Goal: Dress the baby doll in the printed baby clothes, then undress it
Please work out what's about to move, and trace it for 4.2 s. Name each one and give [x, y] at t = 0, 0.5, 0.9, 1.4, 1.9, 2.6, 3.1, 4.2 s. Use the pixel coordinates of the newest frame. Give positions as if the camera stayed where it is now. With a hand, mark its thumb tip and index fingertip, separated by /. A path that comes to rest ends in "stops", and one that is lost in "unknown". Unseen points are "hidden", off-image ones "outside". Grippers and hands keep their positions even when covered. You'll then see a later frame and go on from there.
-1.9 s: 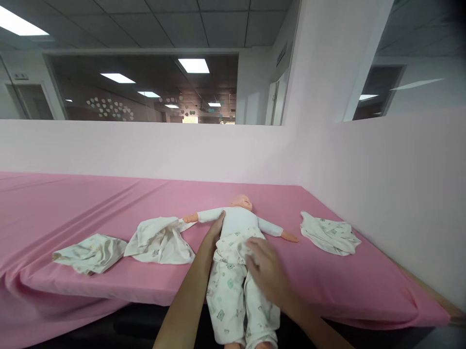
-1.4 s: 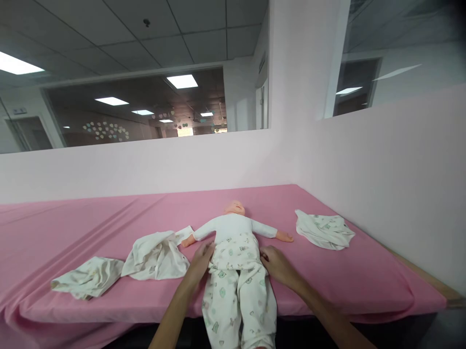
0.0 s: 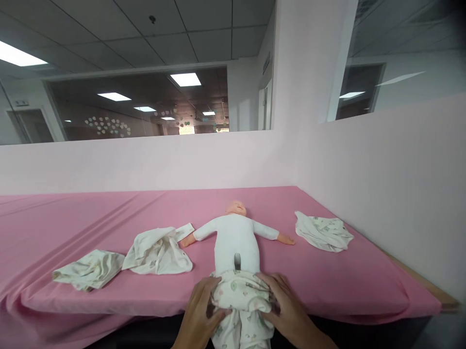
baby doll with white cloth body: [236, 238] [236, 238] [236, 238] [235, 222] stops
green-printed baby pants: [242, 306] [240, 309] [243, 304] [245, 292] [244, 295] [244, 310] [247, 326] [255, 287]
left hand: [224, 312]/[220, 281] [230, 348]/[223, 299] unknown
right hand: [260, 310]/[256, 274] [251, 339]/[259, 293] [255, 325]/[259, 284] [256, 283]/[262, 263] [253, 282]/[253, 271] [274, 316]/[259, 282] outside/[280, 310] [250, 225]/[252, 204]

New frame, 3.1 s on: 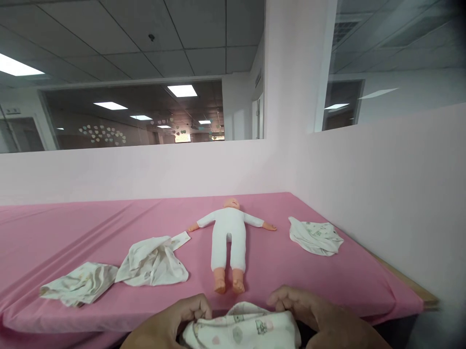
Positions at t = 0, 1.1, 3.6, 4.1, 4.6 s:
green-printed baby pants: [243, 330] [248, 286] hidden [353, 271] [353, 271]
white long-sleeved baby shirt: [152, 262] [152, 262] [152, 262] [152, 262] [163, 261]
left hand: outside/[203, 333] [254, 201]/[248, 188] [225, 281]/[226, 302] [152, 248]/[141, 236] [144, 261]/[142, 264]
right hand: outside/[274, 313] [244, 229]/[245, 210] unknown

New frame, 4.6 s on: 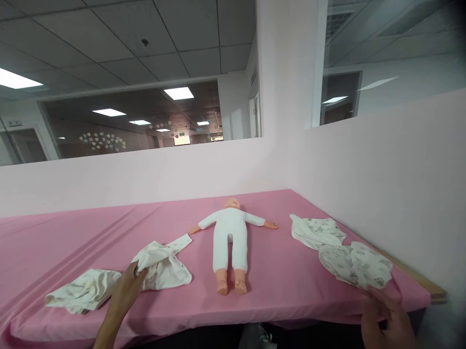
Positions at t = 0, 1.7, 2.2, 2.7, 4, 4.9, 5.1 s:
white long-sleeved baby shirt: [161, 266] [226, 272] [225, 278] [221, 320] [239, 331] [245, 334] [235, 339]
left hand: [145, 266]/[143, 268] [250, 268]/[251, 257] [224, 266]/[224, 256] [177, 300]/[161, 330] [239, 302]/[222, 310] [240, 319]/[226, 315] [239, 318]/[225, 316]
right hand: [365, 297]/[366, 288] [227, 271]/[214, 232] [257, 264]/[270, 282] [246, 261]/[267, 276] [237, 291]/[241, 308] [238, 296]/[243, 309] [242, 304]/[229, 296]

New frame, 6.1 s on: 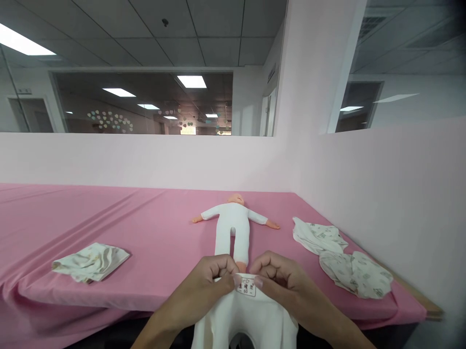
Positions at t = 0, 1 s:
white long-sleeved baby shirt: [245, 310] [203, 316]
left hand: [244, 273]/[234, 288] [222, 272]/[208, 284]
right hand: [252, 274]/[255, 283] [229, 312]/[223, 307]

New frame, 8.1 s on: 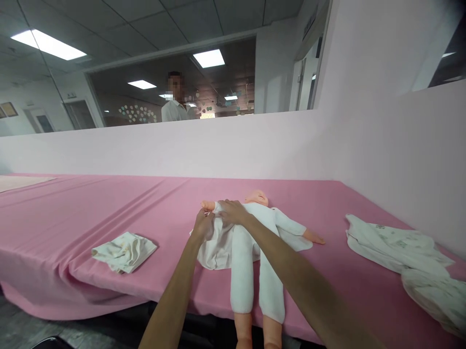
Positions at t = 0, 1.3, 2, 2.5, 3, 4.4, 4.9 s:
baby doll with white cloth body: [253, 236] [254, 234] [256, 233] [264, 233] [253, 226] stops
white long-sleeved baby shirt: [218, 242] [226, 224] [259, 232] [284, 239] [282, 240] [290, 241] [294, 241]
left hand: [213, 214]/[212, 211] [229, 239]/[230, 228] unknown
right hand: [221, 213]/[219, 205] [240, 202]/[244, 200] [254, 211]/[252, 211] [313, 249]/[311, 247] [296, 234]/[288, 229] [313, 218]/[310, 214] unknown

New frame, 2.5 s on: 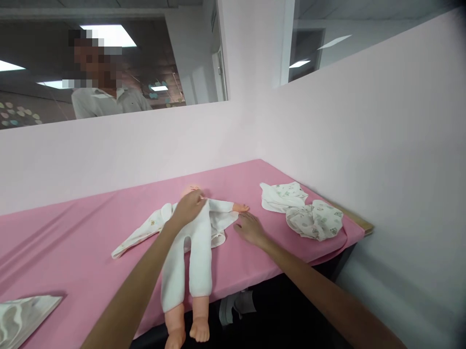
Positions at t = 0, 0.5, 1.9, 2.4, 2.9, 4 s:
baby doll with white cloth body: [194, 230] [189, 226] [186, 229] stops
white long-sleeved baby shirt: [217, 226] [215, 227] [224, 225] [227, 223] [231, 221] [224, 226]
left hand: [202, 200]/[204, 200] [217, 207]/[218, 200] [220, 206]/[218, 199] [236, 200]/[234, 194] [233, 207]/[229, 205] [225, 210]/[223, 208]
right hand: [238, 225]/[237, 223] [224, 218]/[219, 216] [236, 199]/[235, 196] unknown

